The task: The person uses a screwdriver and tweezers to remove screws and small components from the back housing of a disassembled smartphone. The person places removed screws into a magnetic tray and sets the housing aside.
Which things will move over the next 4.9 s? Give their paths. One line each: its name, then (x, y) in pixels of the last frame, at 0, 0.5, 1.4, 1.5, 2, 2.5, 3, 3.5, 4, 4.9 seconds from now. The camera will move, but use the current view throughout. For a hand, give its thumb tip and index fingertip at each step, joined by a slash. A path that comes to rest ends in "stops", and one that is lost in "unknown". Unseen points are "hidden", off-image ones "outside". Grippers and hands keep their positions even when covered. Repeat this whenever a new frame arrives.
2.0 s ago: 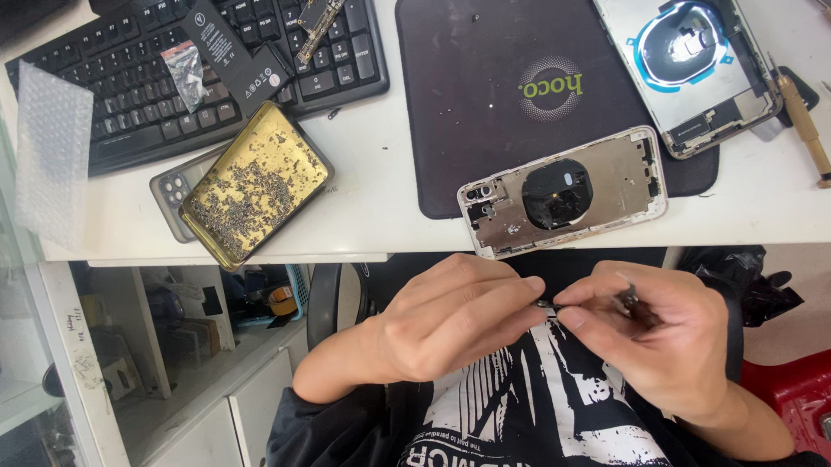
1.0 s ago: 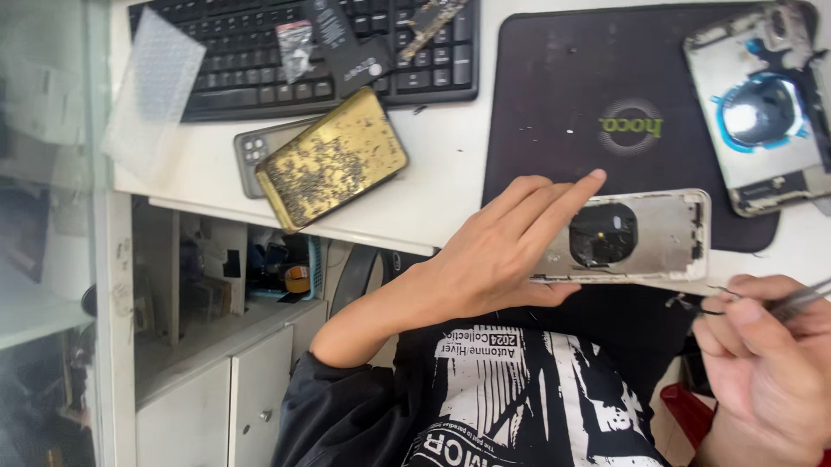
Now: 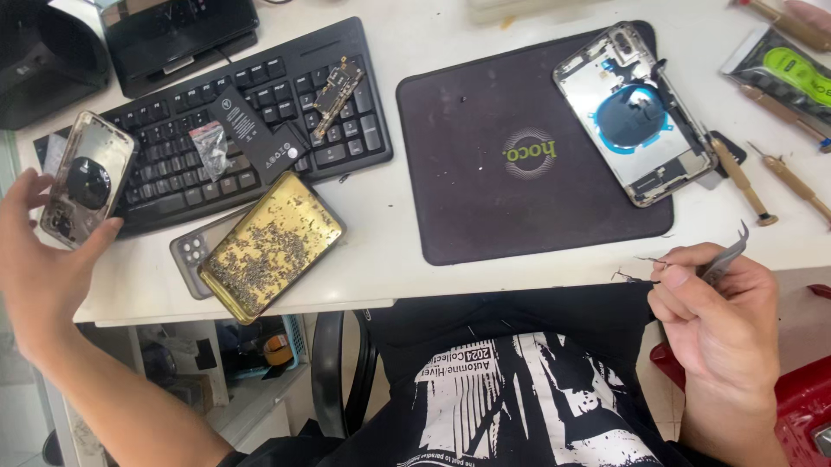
silver phone back housing with black coil: (90, 180) (82, 196) (82, 196) (82, 196) (82, 196) (82, 196) (82, 196) (103, 183) (119, 209) (471, 230)
phone back housing with blue-ringed coil: (632, 115) (617, 118) (555, 215) (565, 215) (546, 209) (546, 209) (582, 192) (624, 152) (607, 132) (594, 134)
curved metal tweezers: (723, 259) (767, 288) (701, 256) (656, 238) (565, 228) (600, 181) (622, 170) (646, 144) (675, 111) (659, 207)
small black flex cable: (635, 276) (661, 302) (610, 273) (572, 272) (509, 268) (353, 219) (209, 175) (230, 164) stops
left hand: (117, 229)/(34, 188) (557, 89)/(633, 29) (507, 269)/(505, 171) (510, 271)/(498, 179) (485, 278)/(483, 263) (283, 223)/(291, 216) (188, 174)/(194, 181) (133, 213)/(60, 168) (158, 248)/(56, 196) (451, 287)/(400, 180)
right hand: (676, 277)/(668, 272) (710, 303)/(704, 294) (643, 277)/(634, 261) (609, 261)/(597, 251) (535, 256)/(523, 257) (573, 224)/(573, 160) (609, 210)/(580, 169) (620, 188)/(609, 150) (638, 167)/(643, 91) (632, 208)/(641, 172)

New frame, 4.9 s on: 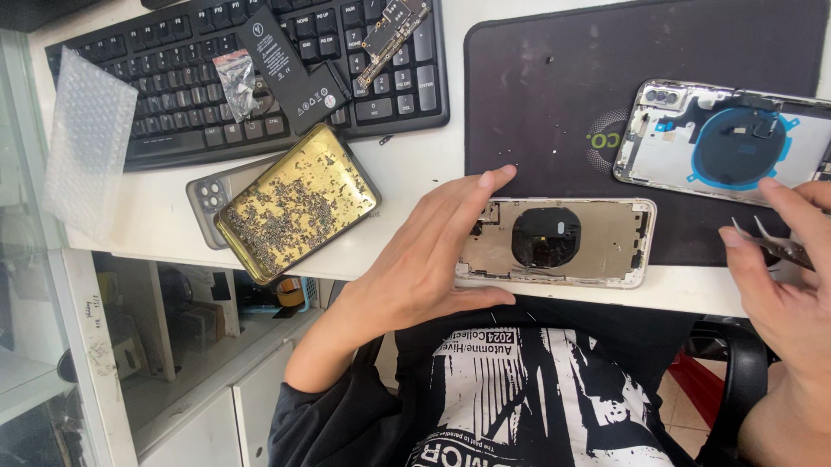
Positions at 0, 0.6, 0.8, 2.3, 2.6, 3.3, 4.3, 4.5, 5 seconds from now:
silver phone back housing with black coil: (551, 240) (555, 244) (562, 244) (558, 248) (566, 247) (568, 244) (556, 235) stops
curved metal tweezers: (779, 248) (792, 239) (787, 250) (814, 246) stops
gold precision screwdriver: outside outside outside outside outside (757, 366) (547, 264) (542, 260) (530, 251)
left hand: (511, 301)/(491, 174) (496, 303)/(469, 190) (501, 311)/(470, 192) (498, 306)/(475, 198) (503, 307)/(477, 203) (506, 317)/(479, 198) (507, 314)/(481, 194) stops
right hand: (733, 237)/(766, 198) (772, 258)/(784, 236) (790, 267)/(786, 236) outside outside (687, 352)/(696, 322) (528, 276)/(527, 283) (526, 276)/(525, 277) (505, 274)/(510, 252)

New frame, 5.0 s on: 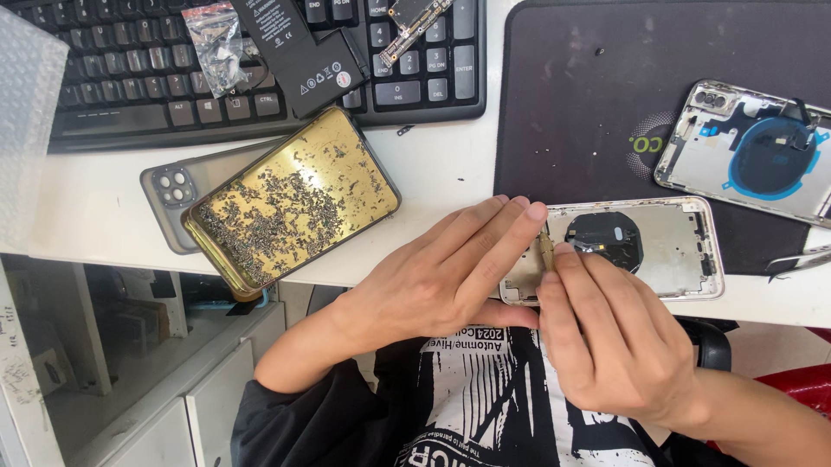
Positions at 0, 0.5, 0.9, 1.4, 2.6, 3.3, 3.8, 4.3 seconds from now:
gold precision screwdriver: (548, 257) (539, 268) (545, 270) (547, 278) (554, 263) (662, 273) (713, 278) (705, 278)
left hand: (539, 325)/(531, 202) (525, 310)/(539, 206) (528, 316)/(535, 212) (528, 313)/(528, 207) (527, 327)/(525, 199) (572, 290)/(576, 252) (504, 207)/(477, 214) (487, 166)/(515, 128)
right hand: (539, 289)/(552, 269) (535, 292)/(529, 265) (527, 294)/(529, 265) (539, 296)/(516, 274) (562, 297)/(541, 272) (679, 285)/(692, 259) (722, 283)/(752, 269) (713, 283)/(748, 263)

